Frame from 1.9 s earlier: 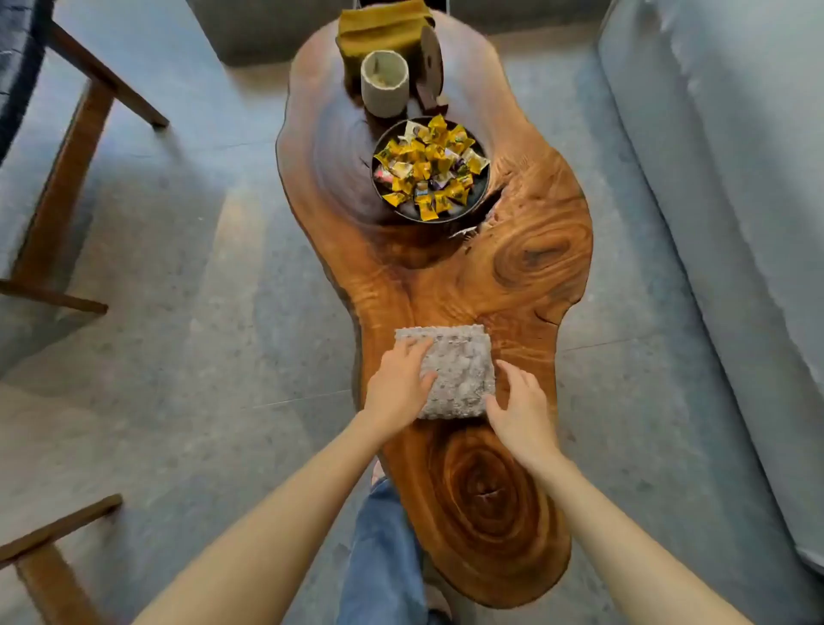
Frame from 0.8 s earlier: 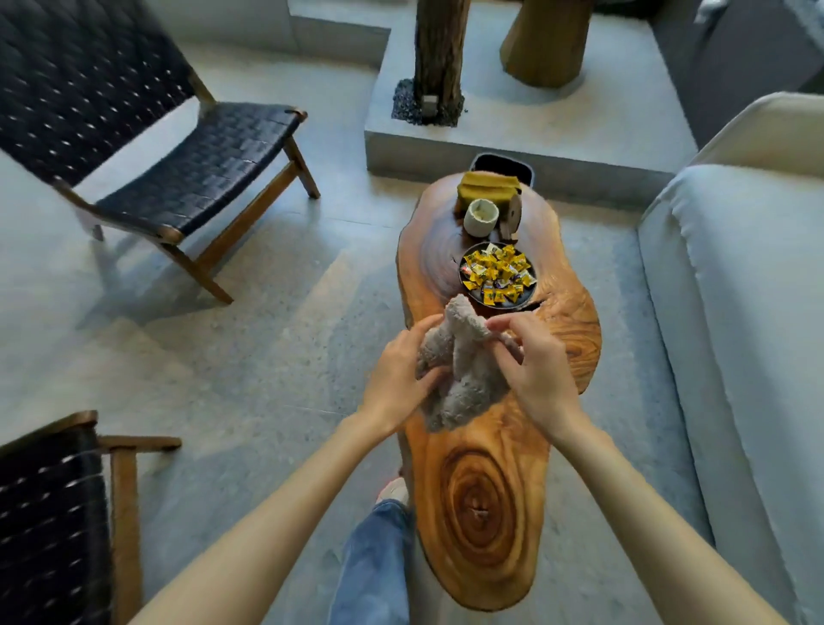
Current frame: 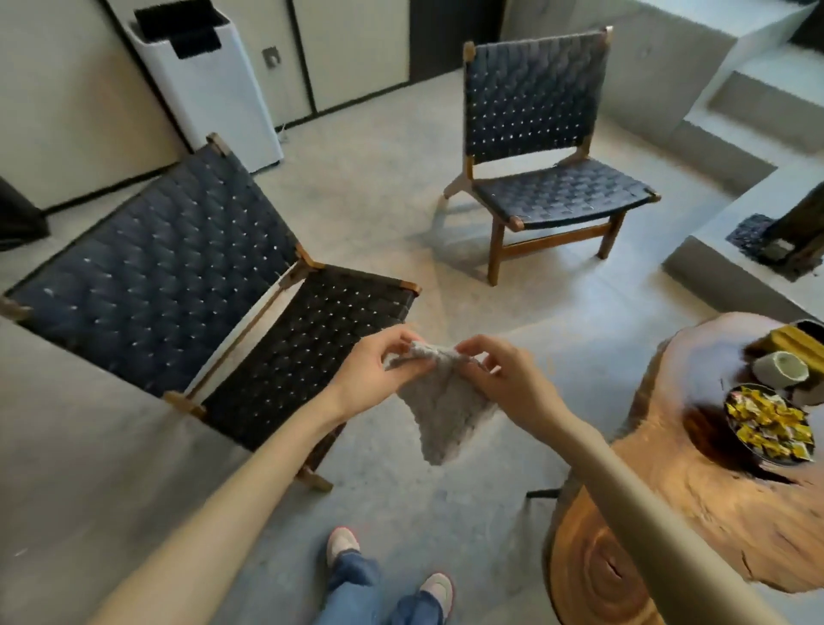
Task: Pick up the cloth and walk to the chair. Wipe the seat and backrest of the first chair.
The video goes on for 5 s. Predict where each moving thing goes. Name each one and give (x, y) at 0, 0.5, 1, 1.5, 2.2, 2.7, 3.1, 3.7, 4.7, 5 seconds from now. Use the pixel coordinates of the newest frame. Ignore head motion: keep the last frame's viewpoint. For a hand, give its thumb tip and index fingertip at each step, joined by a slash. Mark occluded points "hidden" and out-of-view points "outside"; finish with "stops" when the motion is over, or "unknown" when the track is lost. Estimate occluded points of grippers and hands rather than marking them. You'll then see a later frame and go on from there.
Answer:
gray textured cloth: (444, 397) (247, 419) (293, 438) (302, 424) (314, 415) (300, 432) (295, 424) (235, 401) (247, 427) (281, 444)
left hand: (433, 361)/(429, 355) (210, 383)/(207, 386) (242, 422)/(238, 431) (259, 414)/(253, 417) (295, 424)/(294, 411) (258, 437)/(252, 424) (237, 437)/(226, 427) (214, 422)/(199, 418) (233, 451)/(222, 440) (244, 451)/(232, 438)
right hand: (457, 362)/(452, 357) (300, 413)/(303, 406) (296, 413)/(297, 406) (303, 401)/(299, 391) (332, 387)/(344, 386) (286, 429)/(287, 423) (277, 441)/(264, 425) (213, 412)/(205, 401) (232, 442)/(217, 433) (268, 460)/(252, 448)

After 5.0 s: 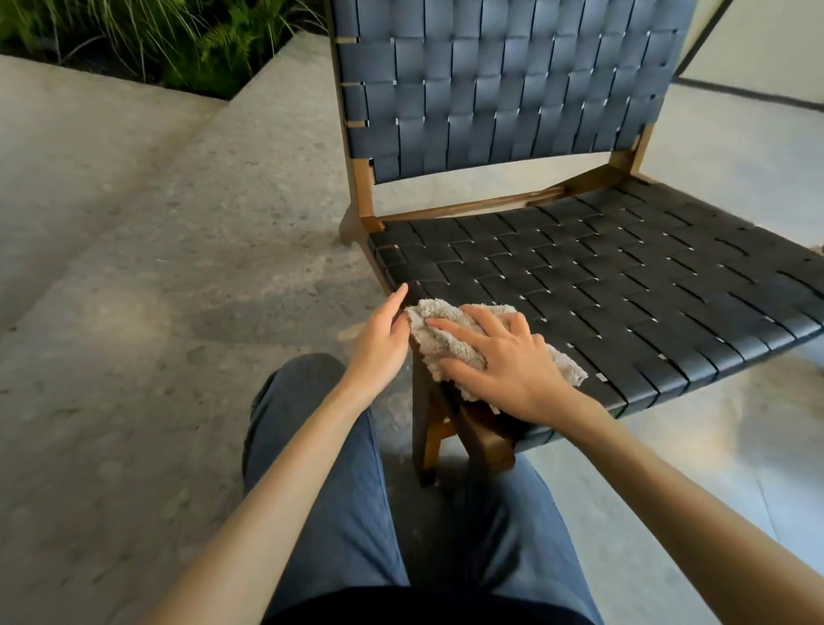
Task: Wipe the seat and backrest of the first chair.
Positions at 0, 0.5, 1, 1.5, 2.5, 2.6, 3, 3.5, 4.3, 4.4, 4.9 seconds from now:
gray textured cloth: (483, 350) (558, 370) (474, 278) (446, 235) (501, 257) (518, 276) (598, 344) (532, 314) (499, 226) (506, 224) (549, 267)
left hand: (407, 311)/(404, 278) (436, 306)/(421, 271) (416, 263)/(400, 243) (429, 251)/(414, 228) (444, 254)/(432, 233) (448, 259)/(432, 236) (469, 274)/(456, 252) (456, 271)/(452, 250) (472, 259)/(455, 232) (478, 258)/(462, 232) (486, 259)/(476, 236)
right hand: (441, 356)/(429, 314) (523, 376)/(502, 334) (444, 275)/(435, 248) (420, 229)/(416, 210) (473, 257)/(462, 236) (488, 277)/(475, 253) (561, 346)/(542, 311) (494, 305)/(486, 273) (470, 218)/(470, 197) (477, 215)/(479, 196) (517, 259)/(512, 240)

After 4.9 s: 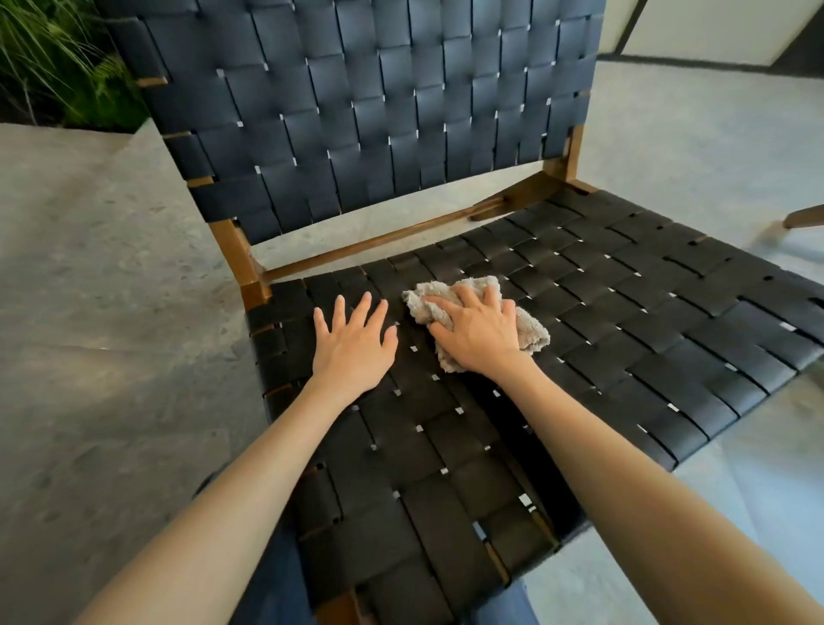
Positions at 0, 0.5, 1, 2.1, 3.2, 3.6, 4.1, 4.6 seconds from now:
gray textured cloth: (472, 321) (584, 449) (596, 403) (490, 245) (707, 431) (710, 366) (541, 260) (541, 225)
left hand: (393, 324)/(383, 293) (439, 352)/(421, 317) (462, 347)/(451, 312) (445, 296)/(433, 267) (570, 359)/(551, 315) (566, 339)/(545, 300) (516, 290)/(489, 255) (522, 273)/(501, 242)
right hand: (432, 318)/(428, 290) (529, 444)/(517, 399) (545, 395)/(535, 351) (457, 241)/(461, 221) (650, 417)/(637, 377) (649, 354)/(641, 313) (508, 257)/(501, 232) (509, 220)/(510, 201)

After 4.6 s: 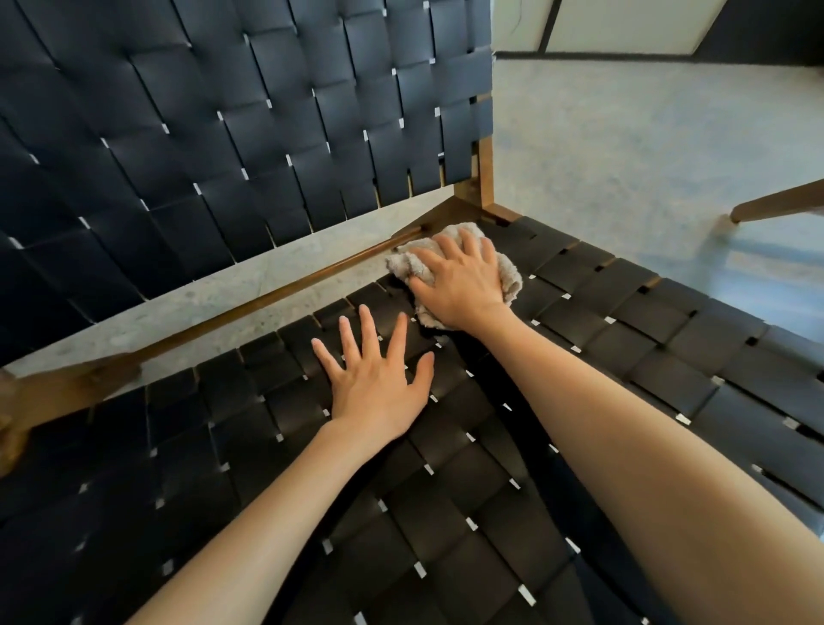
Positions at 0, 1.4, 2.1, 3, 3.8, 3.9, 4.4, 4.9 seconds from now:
gray textured cloth: (453, 273) outside (627, 292) (575, 266) (746, 493) (716, 531) outside outside
left hand: (427, 351)/(398, 305) (603, 465)/(573, 393) (503, 348)/(491, 302) (490, 341)/(482, 300) (438, 489)/(434, 431) (417, 526)/(419, 461) outside/(189, 585) outside/(131, 577)
right hand: (409, 272)/(412, 244) (779, 415)/(805, 354) (574, 275)/(574, 239) (525, 268)/(522, 246) (653, 467)/(644, 421) (616, 505)/(610, 455) outside outside

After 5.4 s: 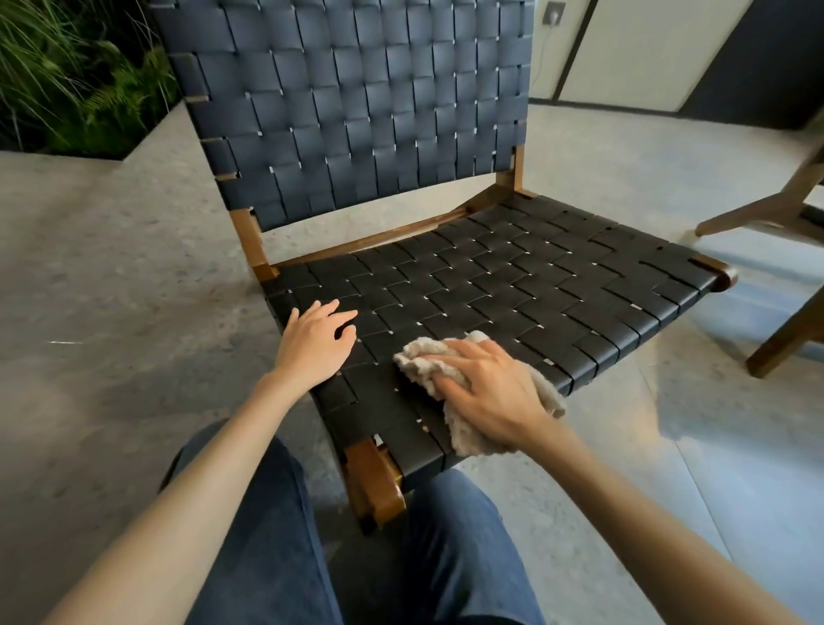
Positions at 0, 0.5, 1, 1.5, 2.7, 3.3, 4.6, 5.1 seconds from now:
gray textured cloth: (474, 389) (379, 389) (476, 337) (591, 276) (530, 262) (387, 309) (462, 261) (538, 217)
left hand: (351, 321)/(353, 304) (313, 317)/(318, 300) (400, 313)/(397, 294) (456, 290)/(452, 269) (431, 285)/(431, 266) (298, 301)/(293, 283) (394, 267)/(382, 247) (430, 251)/(419, 230)
right hand: (438, 370)/(422, 356) (332, 373)/(317, 344) (440, 325)/(428, 304) (561, 258)/(558, 246) (499, 252)/(492, 253) (346, 299)/(337, 295) (429, 252)/(426, 236) (512, 207)/(508, 195)

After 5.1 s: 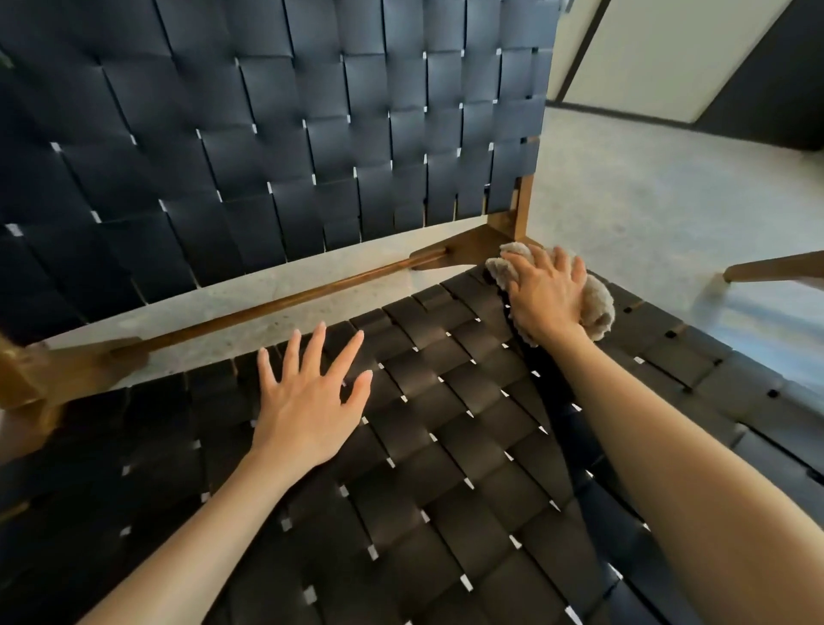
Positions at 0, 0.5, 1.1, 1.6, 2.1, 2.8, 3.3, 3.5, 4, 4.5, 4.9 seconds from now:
gray textured cloth: (551, 292) (510, 294) (259, 368) (183, 515) hidden outside outside hidden hidden hidden hidden
left hand: (366, 375)/(355, 320) (358, 379)/(349, 330) (118, 484)/(54, 422) outside/(4, 535) outside outside outside unknown
right hand: (512, 274)/(506, 252) (463, 277)/(456, 271) (188, 370)/(177, 342) (77, 562)/(83, 516) unknown

